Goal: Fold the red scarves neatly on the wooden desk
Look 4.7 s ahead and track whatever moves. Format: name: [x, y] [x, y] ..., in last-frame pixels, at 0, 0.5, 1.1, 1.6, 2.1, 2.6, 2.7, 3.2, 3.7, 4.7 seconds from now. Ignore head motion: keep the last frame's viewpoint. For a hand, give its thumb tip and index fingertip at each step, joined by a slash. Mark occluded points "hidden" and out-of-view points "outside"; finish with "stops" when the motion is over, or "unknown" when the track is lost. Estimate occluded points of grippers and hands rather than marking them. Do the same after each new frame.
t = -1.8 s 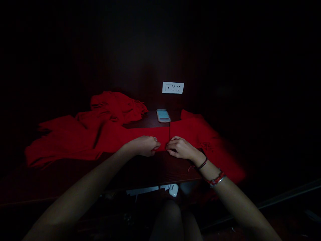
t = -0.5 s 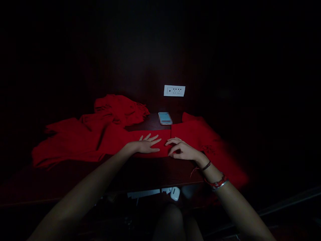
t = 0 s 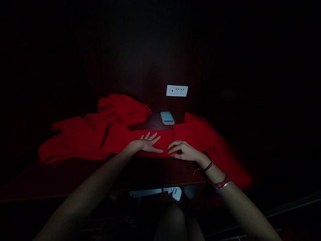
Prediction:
left hand: [163, 153]/[160, 137] [153, 159]/[157, 151] [152, 154]/[151, 156] [151, 156]/[151, 157] [142, 158]/[147, 159] [149, 156]/[151, 156] [145, 156]/[153, 155] [143, 153]/[150, 153] [149, 152]/[148, 155] [149, 154]/[152, 153]
right hand: [172, 156]/[168, 155] [169, 157]/[167, 154] [165, 154]/[166, 155] [167, 157]/[166, 157] [168, 158]/[165, 159] [167, 158]/[164, 155] [165, 159]/[161, 154] [160, 155]/[158, 152] [158, 153]/[159, 153] [162, 156]/[162, 158]

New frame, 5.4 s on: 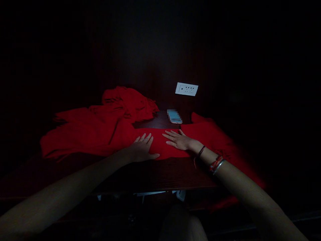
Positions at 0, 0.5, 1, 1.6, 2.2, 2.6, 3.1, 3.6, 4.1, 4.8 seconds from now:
left hand: [159, 156]/[152, 138] [156, 155]/[148, 136] [152, 156]/[146, 135] unknown
right hand: [166, 143]/[163, 135] [166, 140]/[163, 132] [174, 139]/[174, 130] [179, 139]/[183, 131] [187, 143]/[185, 142] [187, 149]/[183, 144] [204, 137]/[203, 134] [214, 133]/[212, 126] [188, 141]/[186, 133] [166, 140]/[165, 133]

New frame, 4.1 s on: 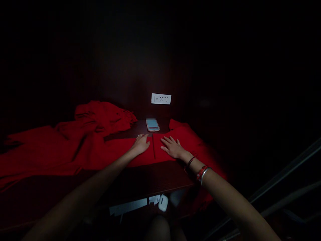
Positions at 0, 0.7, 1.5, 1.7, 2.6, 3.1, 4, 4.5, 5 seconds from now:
left hand: [149, 141]/[149, 134] [131, 146]/[130, 139] [134, 146]/[133, 137] [135, 147]/[135, 141] [137, 149]/[137, 141] [138, 148]/[137, 140] [147, 149]/[145, 142] unknown
right hand: [162, 146]/[162, 139] [140, 148]/[141, 141] [142, 147]/[144, 139] [139, 151]/[139, 143] [142, 151]/[144, 142] [144, 147]/[146, 139] [165, 134]/[168, 129] [183, 141]/[186, 143] [185, 135]/[185, 133]

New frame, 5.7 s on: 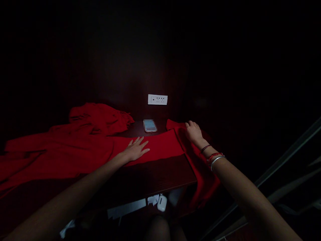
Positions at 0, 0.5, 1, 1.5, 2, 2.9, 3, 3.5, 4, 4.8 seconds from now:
red fringed scarf: [131, 149] [128, 150] [127, 146] stops
left hand: [149, 150]/[148, 142] [143, 153]/[139, 143] [132, 167]/[140, 159] [123, 158]/[132, 153] [129, 157]/[130, 158] [129, 164]/[132, 165] [129, 166]/[133, 166] [131, 163]/[135, 164] [131, 165]/[134, 150] [128, 161]/[128, 164]
right hand: [187, 129]/[185, 126] [152, 150]/[151, 143] [148, 158]/[145, 149] [147, 160]/[143, 155] [147, 156]/[147, 157] [146, 162]/[144, 161] [146, 163]/[143, 162] [146, 160]/[142, 153] [145, 166]/[140, 162] [142, 162]/[142, 160]

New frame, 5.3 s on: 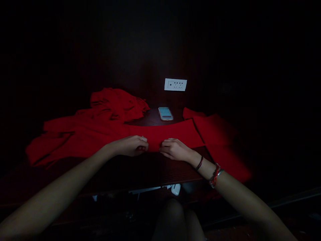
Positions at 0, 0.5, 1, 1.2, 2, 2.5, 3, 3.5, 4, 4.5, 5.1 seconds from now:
red fringed scarf: [144, 135] [144, 136] [143, 137] [143, 138] [142, 137] [142, 140] [143, 137] [144, 139] [138, 141] [133, 139] [142, 135]
left hand: [142, 150]/[144, 153] [142, 153]/[142, 156] [144, 156]/[150, 144] [143, 155]/[151, 148] [147, 151]/[147, 149] [147, 152]/[151, 141] [154, 148]/[162, 143] [178, 147]/[181, 141] [148, 130]/[149, 129] [159, 135]/[157, 128] [163, 140]/[163, 130]
right hand: [162, 153]/[161, 152] [164, 155]/[160, 153] [167, 156]/[162, 154] [166, 156]/[162, 154] [161, 157]/[155, 154] [214, 124]/[217, 120] [222, 127]/[225, 125] [224, 124]/[223, 124] [174, 119]/[175, 119] [187, 133]/[190, 133] [213, 121]/[212, 112]

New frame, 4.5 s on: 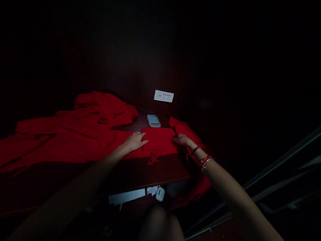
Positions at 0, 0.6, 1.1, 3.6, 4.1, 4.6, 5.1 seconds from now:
red fringed scarf: [120, 144] [130, 140] [131, 142] [125, 143] [122, 139] stops
left hand: [148, 140]/[145, 133] [151, 145]/[151, 135] [147, 142]/[147, 137] [108, 151]/[115, 153] [130, 153]/[142, 152] [134, 152]/[145, 150] [139, 151]/[142, 149]
right hand: [172, 139]/[175, 139] [194, 129]/[193, 122] [161, 136]/[159, 135] [149, 157]/[145, 153] [152, 151]/[149, 149] [161, 154]/[156, 149] [160, 155]/[157, 149]

